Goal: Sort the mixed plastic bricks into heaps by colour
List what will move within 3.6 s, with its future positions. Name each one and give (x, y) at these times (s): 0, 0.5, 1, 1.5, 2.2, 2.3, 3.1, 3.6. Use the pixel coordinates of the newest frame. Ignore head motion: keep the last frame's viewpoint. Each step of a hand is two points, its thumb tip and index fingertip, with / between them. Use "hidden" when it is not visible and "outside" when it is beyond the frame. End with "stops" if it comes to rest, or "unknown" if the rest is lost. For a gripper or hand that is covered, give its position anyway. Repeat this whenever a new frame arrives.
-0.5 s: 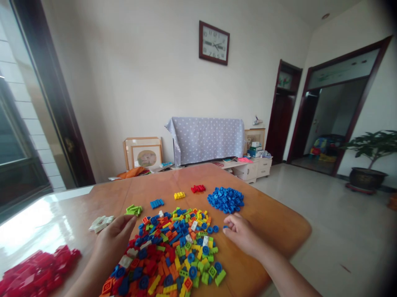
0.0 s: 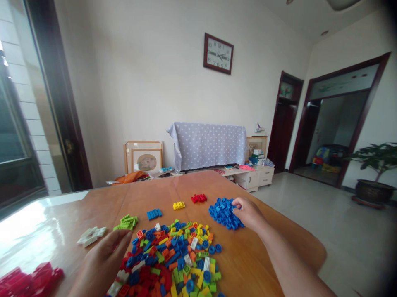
small blue brick: (234, 206) (226, 206) hidden hidden hidden hidden hidden hidden
round blue brick: (218, 248) (218, 248) (218, 248) (216, 246) (228, 203) (227, 203) hidden hidden
left hand: (139, 234)/(133, 237) (139, 235)/(134, 238) (137, 238)/(134, 240) (141, 239)/(138, 239) (142, 239)/(139, 240) stops
right hand: (236, 211)/(233, 206) (228, 210)/(225, 207) (218, 213)/(217, 213) (221, 255)/(218, 246) (227, 206)/(226, 202) (227, 205)/(226, 202) (210, 231)/(207, 229) (213, 228)/(215, 230)

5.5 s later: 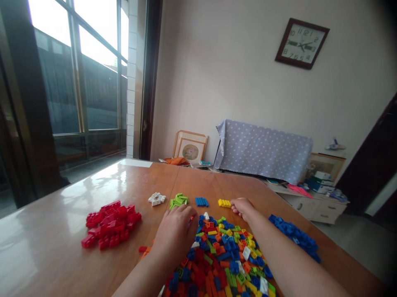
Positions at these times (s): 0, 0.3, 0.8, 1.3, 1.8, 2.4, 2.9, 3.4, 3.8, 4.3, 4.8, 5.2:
narrow blue brick: hidden hidden hidden hidden hidden hidden hidden (228, 256) (221, 224) (206, 200) stops
left hand: (197, 216)/(198, 222) (198, 216)/(198, 222) (199, 219)/(198, 223) (202, 231)/(201, 230) (201, 241)/(202, 237) (202, 243)/(204, 246) (201, 245)/(201, 246) (196, 240)/(195, 237) (192, 238)/(191, 233) (190, 242)/(189, 233) (191, 242)/(190, 233) (193, 243)/(193, 238)

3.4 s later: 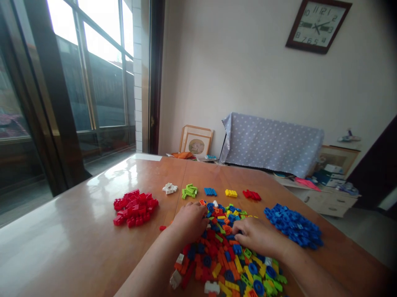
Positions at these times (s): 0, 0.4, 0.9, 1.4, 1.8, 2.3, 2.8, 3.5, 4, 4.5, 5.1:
narrow blue brick: (236, 235) (230, 209) (215, 190) stops
narrow blue brick: hidden hidden hidden hidden hidden hidden (243, 221) (219, 190) (217, 192) (216, 194) (211, 191)
right hand: (241, 238)/(238, 239) (232, 214)/(232, 215) (214, 191)/(216, 193) (223, 199)/(226, 200) (242, 222)/(244, 224) (245, 229)/(244, 229) (246, 224)/(245, 224) (219, 193)/(222, 194) (215, 190)/(217, 190) (215, 192)/(214, 189) (207, 195)/(207, 190)

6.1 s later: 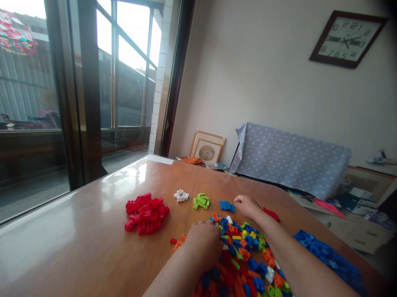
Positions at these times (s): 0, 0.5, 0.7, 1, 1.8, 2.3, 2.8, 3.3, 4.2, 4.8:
left hand: (222, 243)/(219, 239) (224, 244)/(220, 242) (224, 242)/(221, 240) (231, 247)/(226, 237) (218, 229)/(218, 232) (222, 236)/(216, 224) (224, 244)/(227, 237) (237, 233)/(237, 232) (231, 239)/(235, 240) (236, 237)/(239, 237)
right hand: (236, 205)/(235, 206) (262, 233)/(257, 232) (272, 239)/(266, 241) (269, 243)/(268, 251) (268, 245)/(269, 255) (269, 245)/(266, 253) (266, 247)/(265, 257) (268, 248)/(270, 260) (273, 246)/(273, 257) (271, 247)/(270, 258)

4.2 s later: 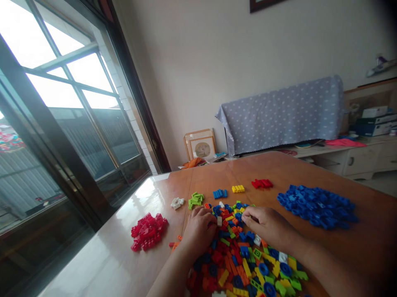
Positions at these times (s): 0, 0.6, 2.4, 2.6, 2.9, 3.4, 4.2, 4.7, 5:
small white brick: (221, 205) (221, 205) hidden (183, 211) (180, 209) stops
right hand: (246, 217)/(250, 227) (245, 219)/(248, 228) (247, 217)/(252, 226) (247, 218)/(251, 226) (247, 218)/(251, 226) (248, 218)/(251, 225) (249, 217)/(252, 224) (248, 218)/(250, 224) (241, 221)/(234, 217)

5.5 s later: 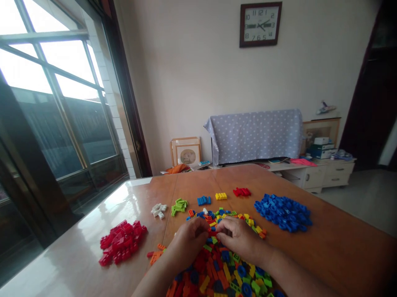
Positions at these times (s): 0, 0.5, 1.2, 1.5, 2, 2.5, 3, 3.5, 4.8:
narrow red brick: (212, 233) (235, 189) (242, 192) (243, 193) (236, 195) stops
left hand: (205, 235)/(208, 233) (193, 221)/(196, 224) (189, 223)/(192, 225) (175, 225)/(181, 223) (172, 241)/(178, 236) (173, 244)/(181, 237) (182, 231)/(188, 227) (168, 214)/(171, 211) (166, 208)/(168, 210)
right hand: (221, 235)/(220, 237) (242, 192)/(243, 195) (242, 188)/(246, 193) (243, 189)/(245, 193) (193, 240)/(192, 238) (207, 238)/(206, 236) (218, 234)/(217, 230) (200, 248)/(199, 249) outside/(176, 296)

